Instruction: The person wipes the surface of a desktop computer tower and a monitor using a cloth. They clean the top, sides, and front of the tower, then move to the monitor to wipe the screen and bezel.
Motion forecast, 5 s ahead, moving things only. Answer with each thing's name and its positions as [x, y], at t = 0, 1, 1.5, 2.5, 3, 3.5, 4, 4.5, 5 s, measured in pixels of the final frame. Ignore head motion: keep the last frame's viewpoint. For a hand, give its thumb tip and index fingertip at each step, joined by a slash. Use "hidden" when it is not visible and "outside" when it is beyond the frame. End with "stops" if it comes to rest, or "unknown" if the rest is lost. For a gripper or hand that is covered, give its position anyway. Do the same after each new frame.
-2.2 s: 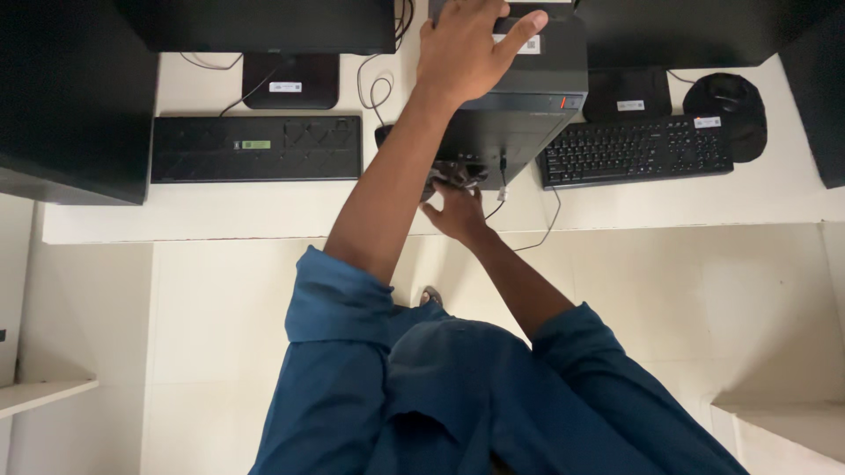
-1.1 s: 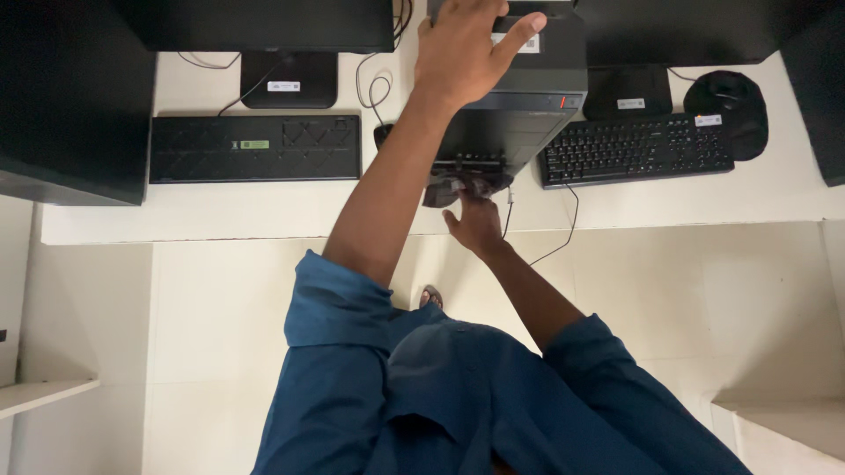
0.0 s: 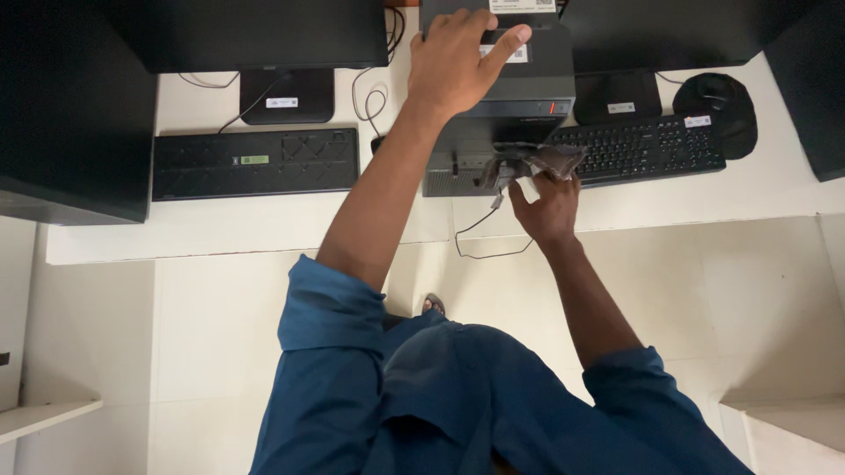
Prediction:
grey checked cloth: [535, 162] [442, 189] [478, 199] [454, 202] [473, 188] [455, 195] [460, 202] [457, 189] [434, 216]
right hand: [513, 184]/[526, 176] [425, 218]/[428, 201] [463, 209]/[471, 195] [449, 220]/[447, 197] [470, 189]/[473, 188] [446, 202]/[452, 191] [456, 226]/[457, 201] [442, 201]/[444, 191] [421, 247]/[420, 231]

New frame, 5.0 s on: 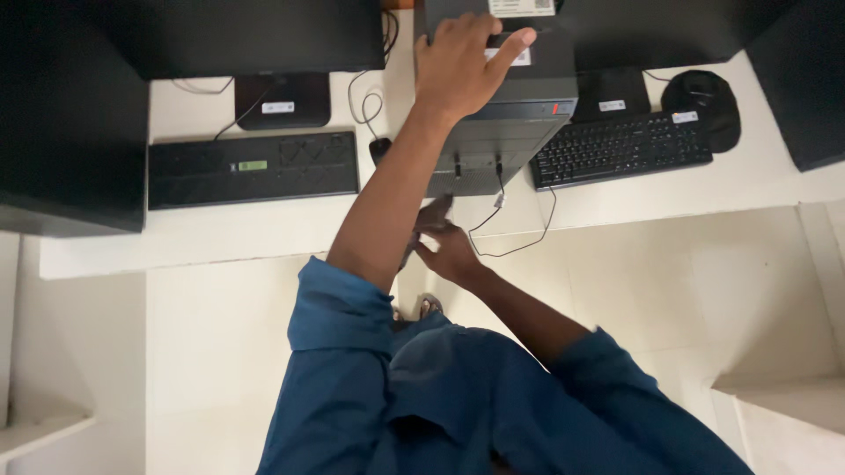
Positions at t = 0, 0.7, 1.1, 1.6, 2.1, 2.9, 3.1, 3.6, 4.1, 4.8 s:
grey checked cloth: [430, 218] [565, 131] [594, 103] [584, 51] [545, 20] [585, 74] [566, 71] [549, 60] [505, 12] outside
left hand: [526, 46]/[493, 34] [519, 49]/[496, 35] [519, 46]/[491, 5] [533, 24]/outside outside outside outside outside [515, 2]/outside [539, 15]/outside
right hand: [418, 248]/[417, 232] [567, 139]/[569, 123] [536, 80]/[534, 42] [535, 70]/[529, 30] [508, 24]/[505, 16] [571, 116]/[562, 83] [546, 116]/[535, 82] [528, 68]/[515, 40] [521, 4]/outside [501, 14]/outside

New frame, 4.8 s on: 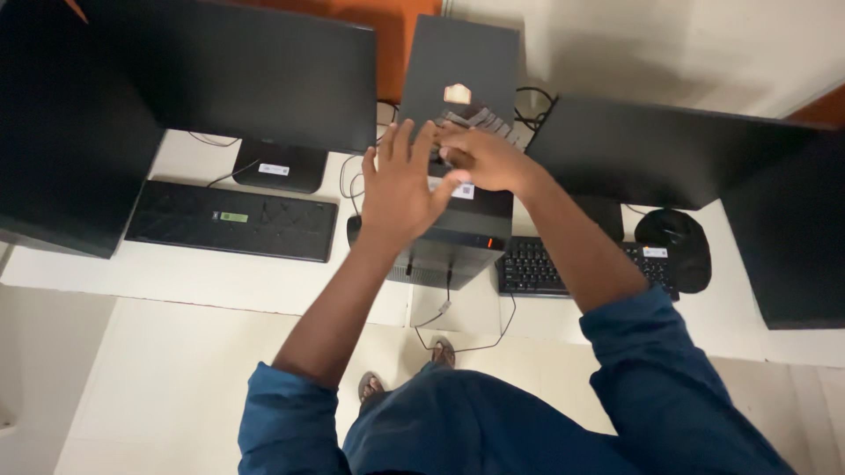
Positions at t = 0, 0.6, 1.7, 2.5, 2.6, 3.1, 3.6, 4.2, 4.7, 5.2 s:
grey checked cloth: [475, 128] [423, 72] [425, 104] [481, 22] [485, 26] [490, 127] [493, 74] [484, 45] [451, 123] [407, 90]
left hand: [466, 177]/[426, 126] [476, 204]/[443, 134] [467, 176]/[424, 137] [479, 250]/[459, 160] [480, 251]/[459, 161] [479, 250]/[457, 160] [485, 252]/[459, 164] [488, 239]/[455, 161] [458, 171]/[401, 111] [462, 176]/[407, 114]
right hand: [450, 159]/[431, 137] [394, 94]/[381, 76] [412, 157]/[383, 129] [481, 24]/[484, 5] [488, 35]/[490, 17] [495, 156]/[488, 120] [494, 95]/[508, 55] [473, 62]/[465, 31] [440, 163]/[417, 148] [414, 120]/[381, 105]

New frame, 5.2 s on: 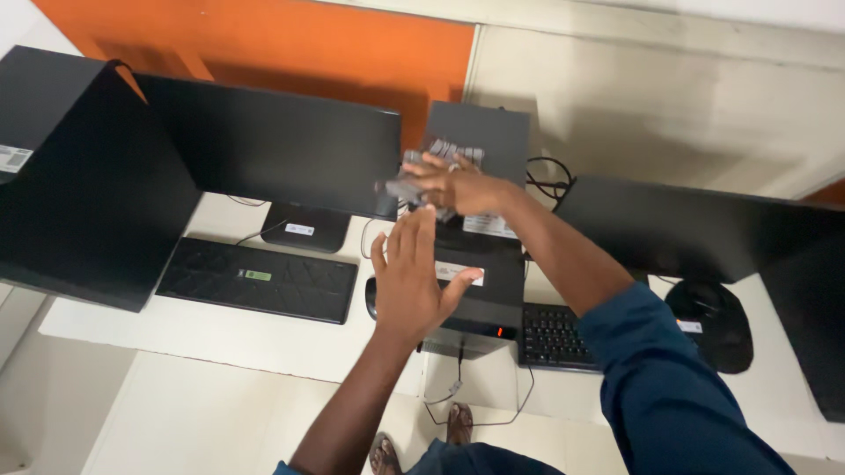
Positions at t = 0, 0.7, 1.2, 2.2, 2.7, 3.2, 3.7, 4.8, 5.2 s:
grey checked cloth: [429, 174] [442, 180] [512, 113] [485, 251] [516, 302] [493, 346] [474, 329] [490, 370] [498, 367]
left hand: [481, 272]/[428, 211] [458, 255]/[383, 202] [478, 236]/[438, 198] [430, 230]/[401, 192] [464, 252]/[447, 221] [481, 271]/[471, 250] [487, 279]/[484, 263] [495, 299]/[465, 267] [497, 298]/[467, 264]
right hand: [435, 203]/[404, 187] [426, 225]/[400, 208] [509, 125]/[508, 107] [437, 284]/[429, 247] [503, 331]/[511, 299] [466, 373]/[470, 348] [429, 365]/[429, 336] [477, 372]/[484, 377] [488, 373]/[499, 378]

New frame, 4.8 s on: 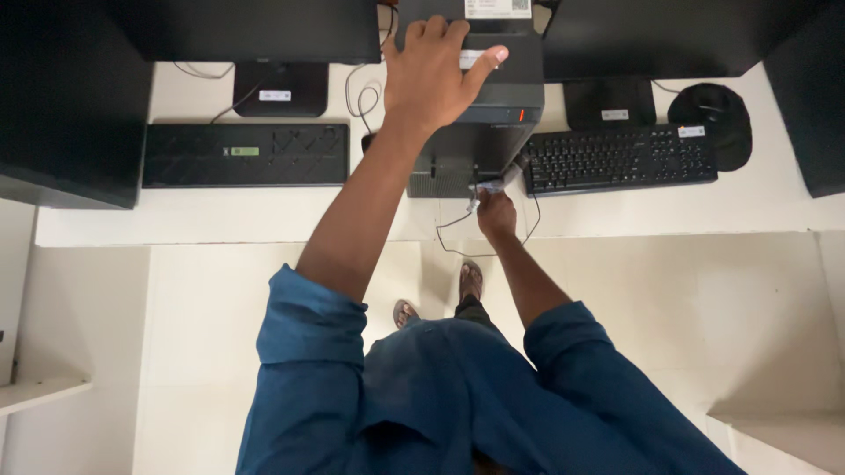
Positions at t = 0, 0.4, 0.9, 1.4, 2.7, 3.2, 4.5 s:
grey checked cloth: [494, 186] [502, 176] [485, 181] [485, 180] [492, 164] [492, 199] [515, 94]
left hand: [500, 56]/[460, 34] [501, 57]/[462, 30] [499, 57]/[460, 34] [500, 58]/[457, 31] [483, 55]/[455, 23] [501, 54]/[474, 21] [503, 30]/outside
right hand: [481, 190]/[488, 195] [493, 182]/[504, 188] [475, 177]/[477, 181] [475, 172]/[477, 175] [477, 159]/[486, 150] [484, 197]/[495, 174] [516, 108]/[484, 96]

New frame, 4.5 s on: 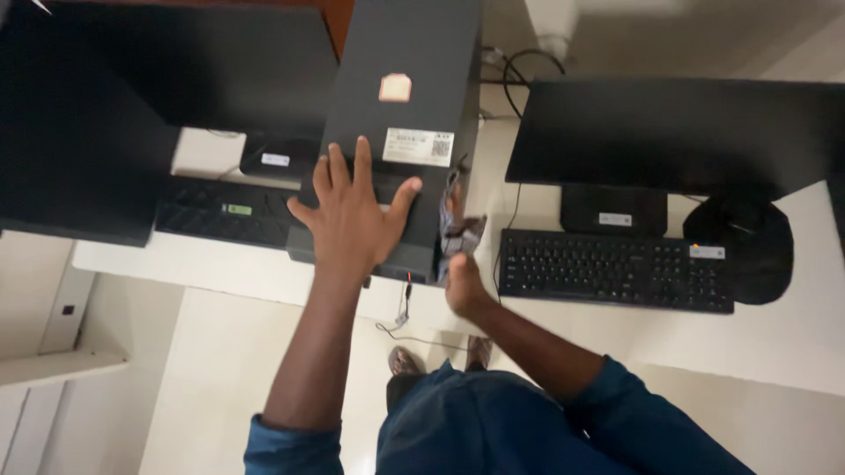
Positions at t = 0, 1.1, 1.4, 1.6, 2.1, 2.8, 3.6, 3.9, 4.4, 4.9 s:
grey checked cloth: [458, 224] [373, 132] [443, 82] [443, 9] [483, 122] [499, 88] [472, 241] [458, 229] [457, 270] [420, 280]
left hand: [417, 184]/[358, 144] [401, 180]/[311, 140] [421, 192]/[355, 147] [421, 196]/[372, 153] [414, 199]/[373, 163] [424, 198]/[382, 163] [441, 168]/[391, 118] [451, 169]/[404, 120] [449, 175]/[409, 128] [451, 181]/[424, 128]
right hand: [452, 242]/[429, 220] [373, 196]/[346, 189] [412, 137]/[403, 114] [429, 33]/[432, 26] [474, 143]/[463, 139] [498, 106]/[477, 110] [445, 278]/[460, 251] [443, 246]/[454, 228] [457, 287]/[456, 282] [420, 284]/[423, 278]

